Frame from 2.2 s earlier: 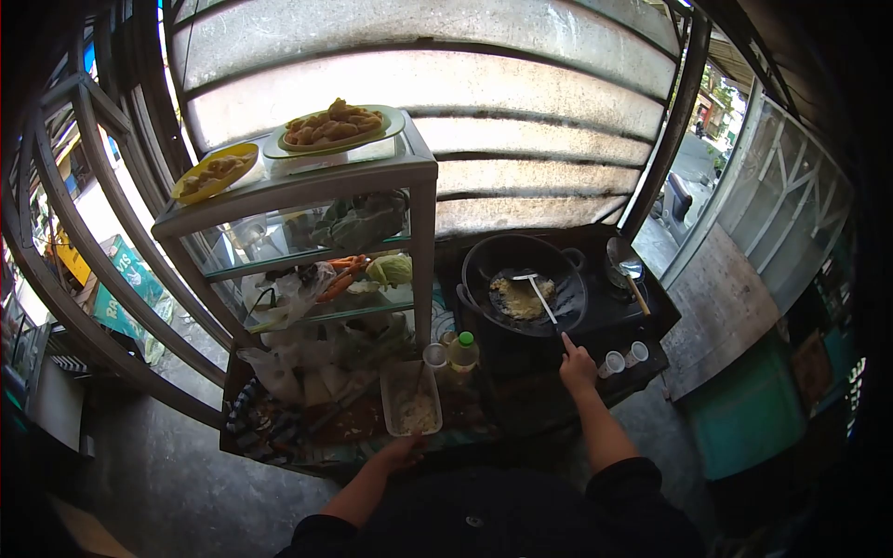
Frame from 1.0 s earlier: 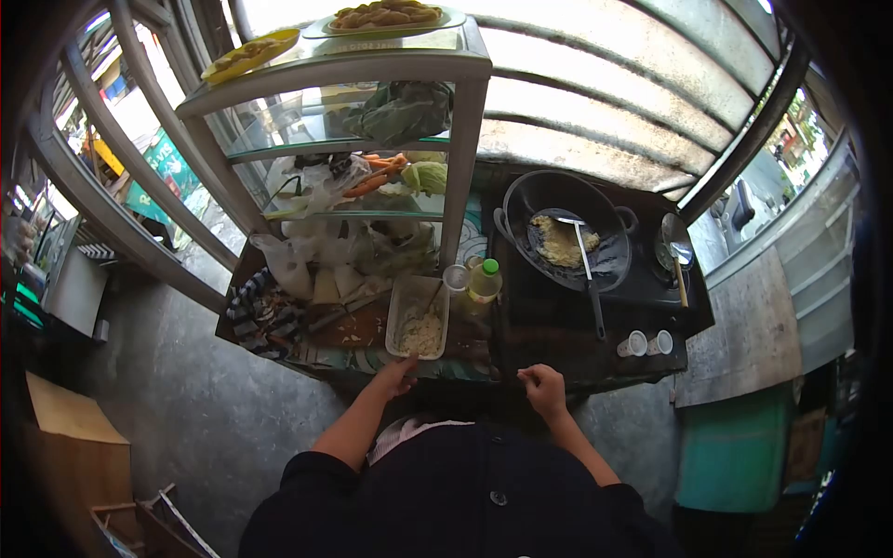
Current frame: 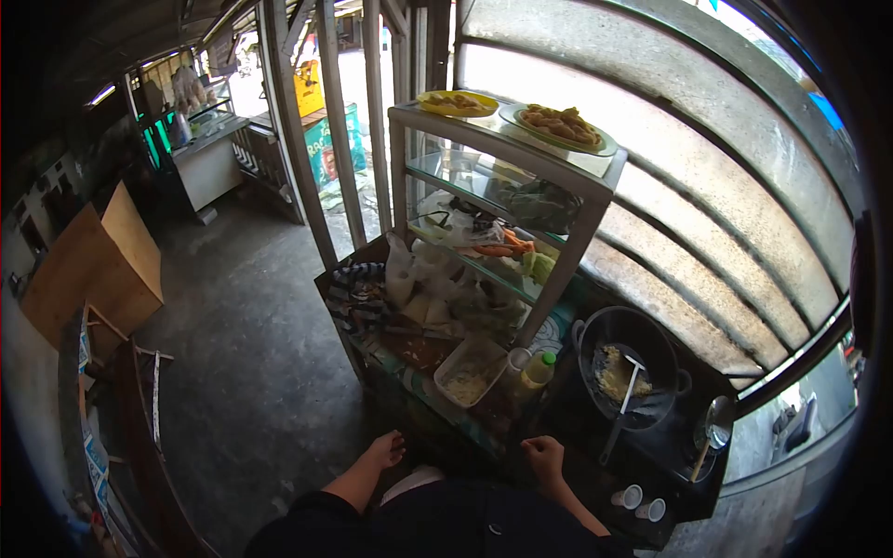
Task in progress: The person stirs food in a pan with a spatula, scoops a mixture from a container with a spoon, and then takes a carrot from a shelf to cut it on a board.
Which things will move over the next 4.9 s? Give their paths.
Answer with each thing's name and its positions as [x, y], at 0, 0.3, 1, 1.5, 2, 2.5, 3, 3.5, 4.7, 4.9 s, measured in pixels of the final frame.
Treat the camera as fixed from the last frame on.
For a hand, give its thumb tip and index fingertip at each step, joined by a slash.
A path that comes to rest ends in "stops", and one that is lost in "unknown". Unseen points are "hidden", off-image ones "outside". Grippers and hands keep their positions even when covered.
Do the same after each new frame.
rectangular plastic container of batter: [470, 372] [470, 372] [470, 372] [470, 372] [453, 352] [375, 303] [339, 281] [364, 260] [379, 236] [378, 234]
gold-colored spoon: [492, 364] [492, 364] [492, 364] [492, 364] [470, 353] [387, 308] [353, 290] [397, 259] [410, 244] [399, 237]
left hand: [398, 432]/[401, 435] [367, 440]/[370, 443] [364, 344]/[369, 350] [449, 379]/[442, 397] [421, 343]/[420, 350] [335, 288]/[362, 295] [305, 268]/[331, 273] [324, 257]/[344, 260] [323, 219]/[358, 227] [322, 216]/[358, 225]
right hand: [526, 444]/[528, 443] [512, 421]/[521, 428] [497, 400]/[497, 404] [496, 433]/[501, 427] [466, 415]/[473, 410] [394, 300]/[399, 287] [359, 284]/[361, 282] [398, 260]/[396, 250] [403, 231]/[396, 223] [386, 229]/[383, 219]

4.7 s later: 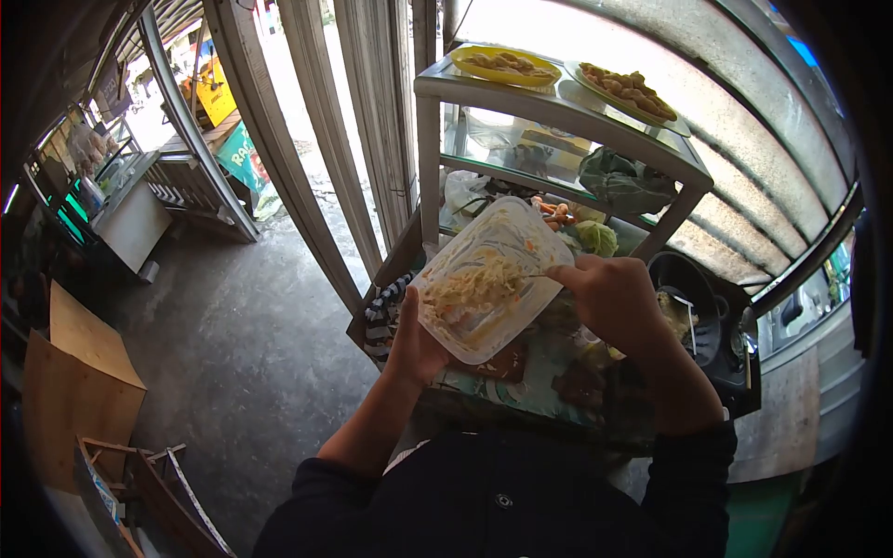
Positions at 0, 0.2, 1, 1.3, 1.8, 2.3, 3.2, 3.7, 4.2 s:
rectangular plastic container of batter: [491, 280] [496, 281] [524, 304] [519, 301] [523, 303] [536, 310] [525, 310] [519, 296] [533, 308]
gold-colored spoon: [529, 276] [517, 274] [496, 332] [541, 322] [531, 350] [506, 343] [533, 349] [542, 319] [533, 315]
left hand: [409, 287]/[452, 274] [412, 285]/[458, 274] [435, 298]/[489, 291] [428, 300]/[483, 290] [435, 310]/[481, 294] [461, 311]/[504, 303] [487, 324]/[482, 304] [471, 317]/[466, 295] [477, 317]/[493, 298]
right hand: [582, 287]/[561, 276] [566, 293]/[551, 278] [533, 361]/[518, 343] [586, 353]/[571, 328] [576, 375]/[564, 364] [539, 379]/[525, 355] [569, 371]/[553, 355] [574, 329]/[562, 310] [563, 341]/[550, 324]

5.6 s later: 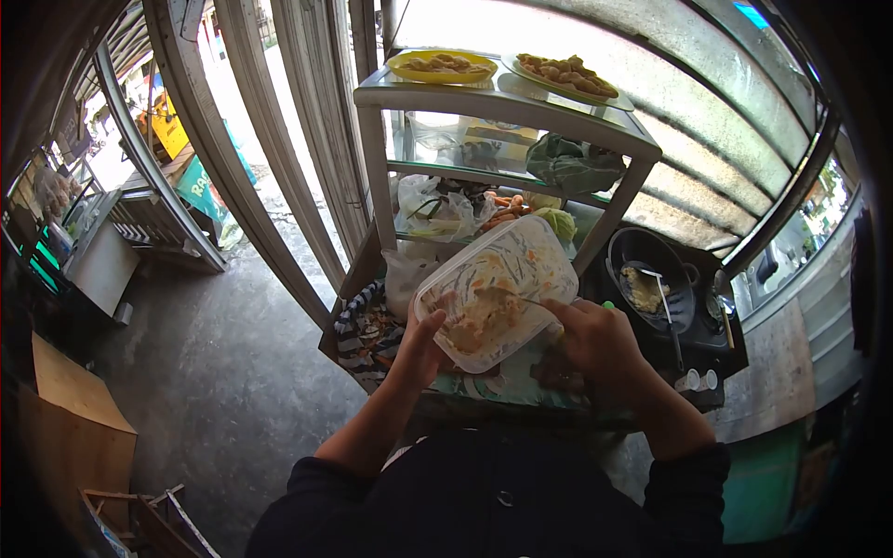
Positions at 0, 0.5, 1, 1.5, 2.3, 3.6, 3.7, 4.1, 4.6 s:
rectangular plastic container of batter: [495, 293] [490, 283] [478, 289] [472, 284] [488, 294] [493, 297] [490, 295] [506, 311] [519, 366]
gold-colored spoon: [529, 301] [510, 317] [483, 354] [520, 301] [550, 262] [536, 314] [541, 307] [551, 329] [566, 355]
left hand: [438, 314]/[438, 287] [452, 317]/[432, 289] [469, 333]/[428, 300] [429, 327]/[421, 302] [440, 317]/[466, 304] [464, 334]/[438, 295] [460, 329]/[437, 296] [471, 331]/[476, 316] [497, 384]/[502, 380]
right hand: [571, 334]/[550, 298] [556, 363]/[537, 327] [516, 373]/[498, 346] [553, 323]/[534, 308] [596, 305]/[577, 271] [571, 330]/[557, 318] [576, 324]/[561, 315] [586, 331]/[574, 311] [639, 362]/[635, 369]

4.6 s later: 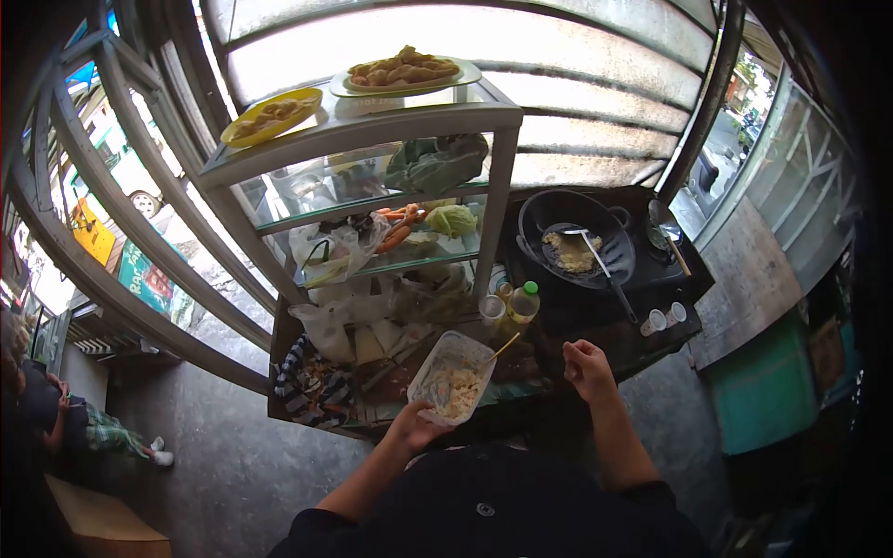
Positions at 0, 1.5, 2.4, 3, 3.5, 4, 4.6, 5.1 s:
metal spatula with black handle: [604, 269] [631, 260] [625, 266] [633, 255] [652, 241] [630, 276] [635, 259] [646, 249]
rectangular plastic container of batter: [452, 378] [471, 362] stops
gold-colored spoon: [500, 352] [486, 334] stops
yellow fried batter: [571, 251] [582, 249] [579, 248] [586, 237] [590, 246] [580, 249] stops
left hand: [431, 406]/[440, 397] [466, 397]/[471, 398] [474, 409]/[478, 402] [477, 417]/[482, 409] [485, 404]/[491, 398] [484, 414]/[490, 406] [487, 411]/[492, 404] [486, 401]/[491, 397]
right hand: [570, 342]/[569, 350] [654, 286]/[645, 278] [656, 278]/[643, 276] [660, 279]/[649, 267] [673, 278]/[669, 259] [659, 284]/[646, 282] [667, 296]/[660, 274] [667, 275]/[663, 256]

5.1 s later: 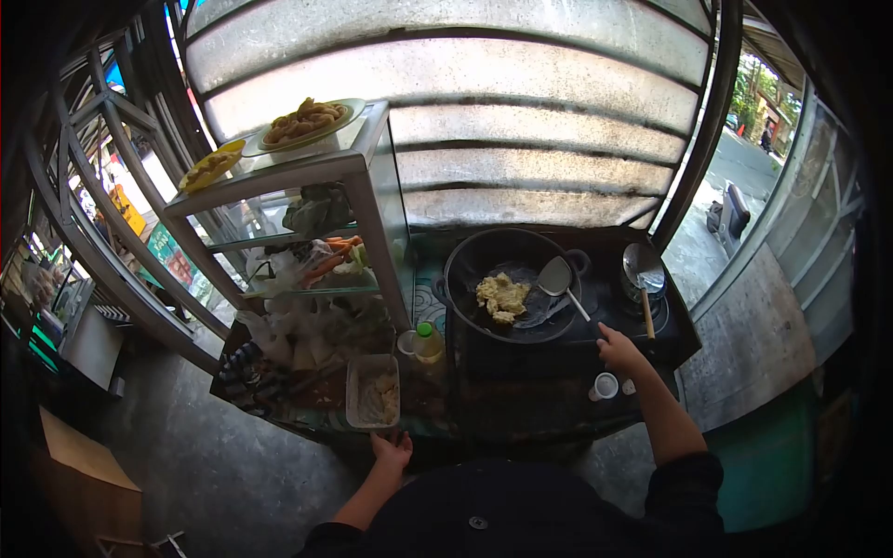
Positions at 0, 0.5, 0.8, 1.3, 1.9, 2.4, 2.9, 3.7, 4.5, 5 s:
metal spatula with black handle: [576, 303] [531, 324] [537, 299] [564, 313] [556, 300] [553, 296] [550, 302] [564, 305] [550, 301] [550, 303]
right hand: [602, 338]/[602, 314] [565, 345]/[558, 333] [573, 345]/[571, 323] [592, 345]/[588, 333] [591, 341]/[587, 325] [587, 342]/[586, 324] [581, 345]/[580, 329] stops

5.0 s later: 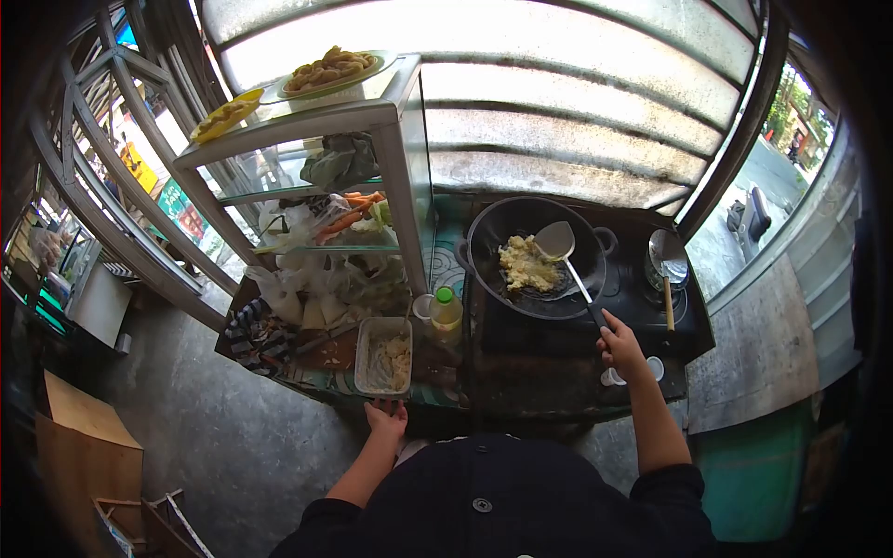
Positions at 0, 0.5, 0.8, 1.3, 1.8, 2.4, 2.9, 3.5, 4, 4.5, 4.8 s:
metal spatula with black handle: [578, 280] [576, 281] [588, 284] [590, 279] [575, 278] [561, 308] [557, 297] [566, 277] [567, 270] [578, 286] [598, 277]
right hand: [604, 330]/[604, 312] [601, 331]/[602, 314] [600, 332]/[605, 311] [601, 328]/[606, 308] [597, 332]/[599, 309] [582, 369]/[587, 343] [586, 354]/[588, 329] [595, 325]/[598, 302] [593, 322]/[596, 299] [606, 327]/[604, 313] [617, 322]/[622, 304]

